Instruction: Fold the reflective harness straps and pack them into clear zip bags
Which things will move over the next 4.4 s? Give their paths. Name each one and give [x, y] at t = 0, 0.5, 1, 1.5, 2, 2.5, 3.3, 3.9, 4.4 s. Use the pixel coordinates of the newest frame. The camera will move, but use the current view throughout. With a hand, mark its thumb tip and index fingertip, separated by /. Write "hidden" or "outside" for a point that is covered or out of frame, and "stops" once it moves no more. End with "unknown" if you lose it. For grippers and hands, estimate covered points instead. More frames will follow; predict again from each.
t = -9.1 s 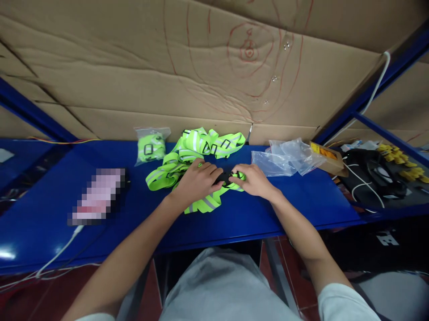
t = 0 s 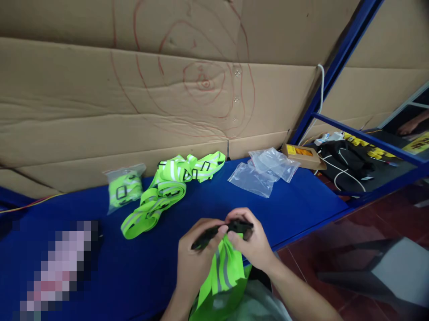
neon green reflective harness with black buckle: [223, 272] [212, 288] [205, 212] [213, 213] [214, 212] [214, 202] [212, 199] [210, 203] [212, 206]
right hand: [227, 234]/[228, 217] [334, 154]/[337, 153] [289, 152]/[284, 137] [227, 188]/[212, 172] [225, 187]/[206, 177] [230, 156]/[230, 138] [211, 135]/[215, 131] [239, 164]/[204, 126] [211, 163]/[211, 162]

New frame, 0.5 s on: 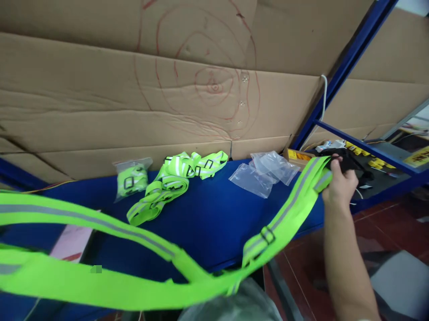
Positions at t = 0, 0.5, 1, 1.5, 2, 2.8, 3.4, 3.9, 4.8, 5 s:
neon green reflective harness with black buckle: [208, 281] [207, 205] [214, 210] [214, 208] [216, 197] [214, 193] [213, 195] [214, 198] stops
right hand: [332, 160]/[335, 159] [289, 156]/[285, 141] [228, 187]/[215, 171] [226, 186]/[209, 175] [233, 155]/[234, 139] [217, 135]/[220, 132] [241, 161]/[212, 126] [216, 159]/[215, 159] [205, 144]/[206, 141] [207, 153]/[206, 148]

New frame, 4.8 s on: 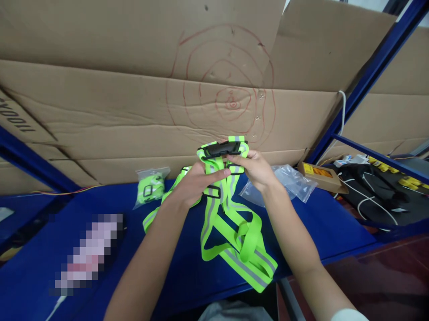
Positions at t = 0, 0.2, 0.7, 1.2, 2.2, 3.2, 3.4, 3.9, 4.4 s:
neon green reflective harness with black buckle: [233, 214] [234, 217] [238, 219] [236, 227] [222, 201] [241, 193] [233, 202] [223, 207] [233, 208]
left hand: [234, 176]/[231, 161] [235, 172]/[231, 159] [243, 185]/[244, 169] [218, 158]/[252, 169] [211, 152]/[243, 166] [249, 182]/[253, 172] [236, 180]/[245, 181] [233, 196]/[230, 185] [229, 202]/[233, 189]
right hand: [225, 160]/[225, 157] [227, 169]/[225, 164] [240, 167]/[235, 157] [245, 164]/[235, 156] [239, 159]/[225, 149] [237, 165]/[243, 151] [239, 165]/[235, 159] [237, 187]/[237, 168] [240, 199]/[224, 196]

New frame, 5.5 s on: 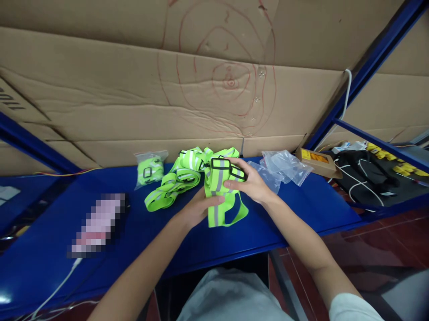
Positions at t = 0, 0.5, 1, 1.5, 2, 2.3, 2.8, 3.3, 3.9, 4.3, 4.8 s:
neon green reflective harness with black buckle: [223, 189] [226, 193] [219, 194] [217, 185] [217, 193] [218, 185] [212, 183] [210, 185] [210, 187] [213, 190] [213, 189]
clear zip bag: [265, 177] [265, 177] [265, 177] [265, 177] [265, 177] [265, 177] [265, 177] [268, 180] [242, 170] [229, 169] [234, 166]
left hand: [226, 197]/[228, 182] [232, 200]/[233, 192] [216, 185]/[221, 181] [218, 201]/[215, 169] [211, 192]/[222, 173] [220, 195]/[224, 183] [219, 184]/[216, 174] [213, 183]/[209, 172] [214, 185]/[214, 177] [220, 189]/[220, 183] [216, 186]/[218, 179]
right hand: [222, 187]/[223, 161] [226, 190]/[223, 170] [226, 195]/[215, 188] [223, 186]/[218, 181] [221, 198]/[216, 192] [222, 192]/[219, 187] [223, 189]/[226, 184] [239, 175]/[247, 178] [232, 183]/[232, 184] stops

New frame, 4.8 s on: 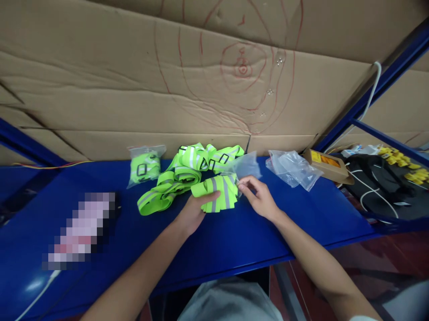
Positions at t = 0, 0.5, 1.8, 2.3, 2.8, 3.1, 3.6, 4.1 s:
neon green reflective harness with black buckle: [217, 193] [207, 187] [222, 198] [221, 200] [221, 199] [217, 199] [221, 206] [221, 204]
clear zip bag: [243, 169] [229, 172] [247, 202] [237, 205] [232, 204] [232, 203] [234, 210] [231, 209]
left hand: [221, 191]/[222, 182] [215, 188]/[205, 174] [224, 191]/[224, 180] [221, 188]/[223, 180] [218, 187]/[217, 184] [216, 185]/[215, 185] [223, 192]/[223, 190] [229, 203]/[221, 188]
right hand: [239, 187]/[238, 188] [229, 198]/[228, 200] [227, 199]/[222, 177] [217, 202]/[214, 181] [222, 184]/[218, 182] [224, 184]/[215, 181] [227, 184]/[219, 179] [226, 179]/[218, 181]

